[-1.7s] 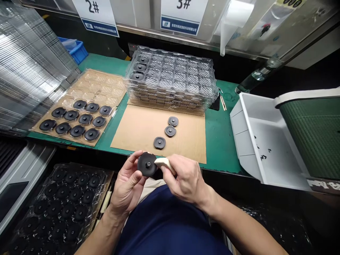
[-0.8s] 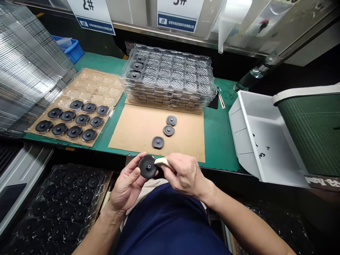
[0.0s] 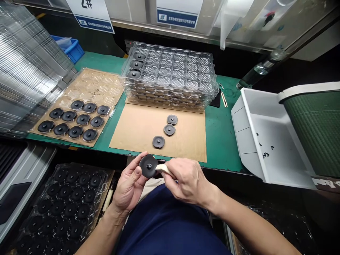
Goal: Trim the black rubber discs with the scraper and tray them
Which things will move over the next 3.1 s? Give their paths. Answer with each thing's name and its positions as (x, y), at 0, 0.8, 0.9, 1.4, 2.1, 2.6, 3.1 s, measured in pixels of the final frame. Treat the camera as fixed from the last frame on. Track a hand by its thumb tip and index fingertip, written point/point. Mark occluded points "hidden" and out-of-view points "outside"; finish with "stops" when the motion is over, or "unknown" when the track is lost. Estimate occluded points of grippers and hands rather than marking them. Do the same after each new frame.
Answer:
cream scraper: (164, 169) (152, 177) (149, 179) (155, 174) (184, 136) stops
black rubber disc: (149, 166) (152, 186) (152, 186) (147, 169) (154, 173) (157, 168) (160, 162)
left hand: (141, 164)/(145, 153) (148, 170)/(157, 175) (146, 168)/(158, 167) (148, 180)/(140, 157) (161, 175)/(157, 161) (165, 170)/(160, 158) (147, 157)/(157, 151)
right hand: (166, 172)/(171, 180) (161, 174)/(157, 175) (159, 175)/(157, 176) (158, 178)/(166, 186) (184, 138)/(189, 146) stops

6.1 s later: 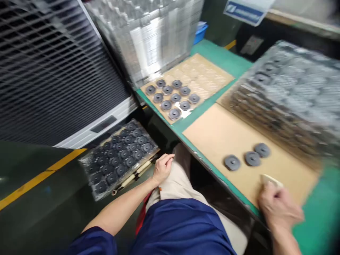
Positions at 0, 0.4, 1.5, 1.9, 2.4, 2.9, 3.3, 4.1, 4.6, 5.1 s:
cream scraper: hidden (270, 178) (271, 198) (284, 204) (284, 217) (271, 216) (273, 206) (267, 208) (262, 203) (260, 195)
black rubber disc: (232, 163) (235, 158) (237, 196) (237, 191) (237, 193) (230, 192) (232, 197) (231, 192) (228, 188) (231, 189)
left hand: (172, 158)/(173, 156) (241, 170)/(250, 155) (265, 220)/(254, 180) (268, 220)/(251, 178) (266, 203)/(252, 179) (251, 183)/(247, 183) (256, 187)/(252, 190) (250, 184)/(248, 183) (245, 181)/(244, 180) (248, 184)/(248, 183)

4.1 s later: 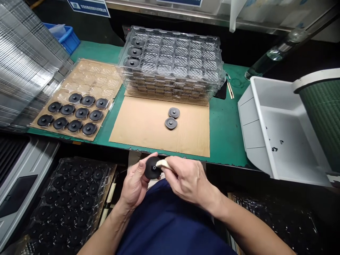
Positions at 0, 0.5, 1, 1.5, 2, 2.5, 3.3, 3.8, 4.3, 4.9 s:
cream scraper: (164, 164) (162, 163) (155, 160) (146, 174) (155, 158) (153, 168) (147, 170) (146, 161) (152, 160) (169, 133)
black rubber disc: (154, 168) (150, 167) (152, 166) (153, 176) (139, 162) (142, 165) (147, 180) (143, 159) (139, 161) (154, 170)
left hand: (143, 159)/(155, 154) (139, 158)/(152, 153) (144, 158)/(154, 154) (145, 159)/(159, 162) (132, 168)/(131, 149) (132, 163)/(141, 151) (142, 163)/(153, 171) (147, 171)/(138, 151) (138, 171)/(131, 150) (153, 171)/(155, 153)
right hand: (166, 169)/(169, 175) (167, 166)/(168, 170) (159, 168)/(162, 170) (156, 173)/(157, 171) (154, 167)/(164, 176) (157, 170)/(166, 177) (152, 173)/(157, 172) (149, 166)/(159, 174) (153, 163)/(163, 169) (170, 137)/(174, 142)

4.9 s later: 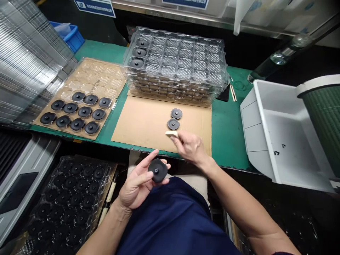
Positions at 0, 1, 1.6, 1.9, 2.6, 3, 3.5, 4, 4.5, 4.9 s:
cream scraper: (172, 134) (189, 132) stops
black rubber disc: (157, 171) (162, 161) (161, 159) (163, 162) (158, 173) (155, 171) (125, 141) (47, 91) (62, 94) (64, 93)
left hand: (156, 172)/(158, 153) (147, 150)/(161, 146) (137, 152)/(158, 147) (145, 153)/(161, 149) (146, 186)/(140, 180) (143, 179)/(154, 179) (118, 144)/(120, 137) (46, 86)/(41, 86) (54, 86)/(51, 88) (93, 90)/(97, 89)
right hand: (173, 138)/(176, 143) (189, 134)/(192, 141) (189, 134)/(192, 141) (189, 134)/(192, 141) (189, 134)/(192, 141) (189, 135)/(193, 141) (188, 136)/(191, 140) (186, 136)/(190, 139) (187, 137)/(191, 140) (187, 135)/(189, 135)

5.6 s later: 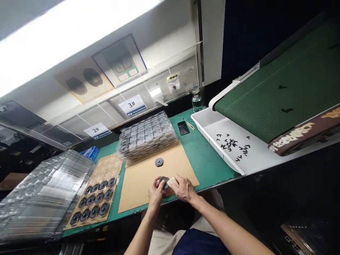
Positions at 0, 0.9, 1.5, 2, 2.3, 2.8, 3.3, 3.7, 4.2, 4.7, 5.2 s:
cream scraper: (172, 182) (150, 210) (144, 203) (146, 205) (148, 203) (149, 207) (144, 212) (144, 207) (137, 220) (137, 215) (136, 208)
black rubber disc: (164, 183) (142, 215) (142, 216) (145, 219) (148, 220) (148, 221) (150, 224) (146, 215) (150, 224) (149, 223) (142, 218)
left hand: (166, 176)/(165, 177) (134, 221)/(140, 202) (129, 216)/(137, 203) (134, 209)/(145, 204) (137, 207)/(149, 204) (138, 208)/(150, 206) (140, 206)/(149, 214) (135, 205)/(146, 204) (141, 205)/(149, 210) (140, 207)/(148, 212) (130, 212)/(139, 206)
right hand: (172, 182)/(174, 184) (151, 211)/(153, 215) (144, 210)/(147, 215) (148, 212)/(151, 215) (150, 209)/(153, 213) (149, 208)/(153, 212) (147, 212)/(149, 213) (146, 209)/(148, 211) (143, 215)/(141, 213) (141, 214)/(140, 213) (137, 209)/(141, 211)

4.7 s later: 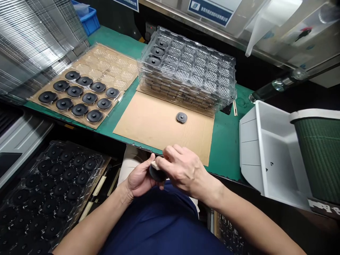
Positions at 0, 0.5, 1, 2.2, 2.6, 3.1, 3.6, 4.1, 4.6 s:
cream scraper: (155, 164) (157, 157) (155, 165) (158, 160) (162, 161) (155, 162) (167, 147) (195, 134) (195, 135)
black rubber disc: (157, 172) (152, 165) (150, 157) (153, 169) (151, 158) (147, 156) (154, 165) (167, 166) (173, 162)
left hand: (156, 154)/(165, 165) (146, 155)/(155, 153) (147, 167)/(143, 144) (147, 155)/(159, 159) (148, 162)/(149, 145) (149, 168)/(140, 144) (146, 167)/(150, 145) (173, 171)/(170, 156) (181, 167)/(173, 147)
right hand: (162, 167)/(159, 164) (162, 161)/(163, 164) (160, 168)/(166, 177) (163, 165)/(166, 167) (161, 161)/(168, 168) (158, 167)/(164, 174) (170, 150)/(176, 156) (195, 136)/(196, 140) (194, 136)/(196, 140)

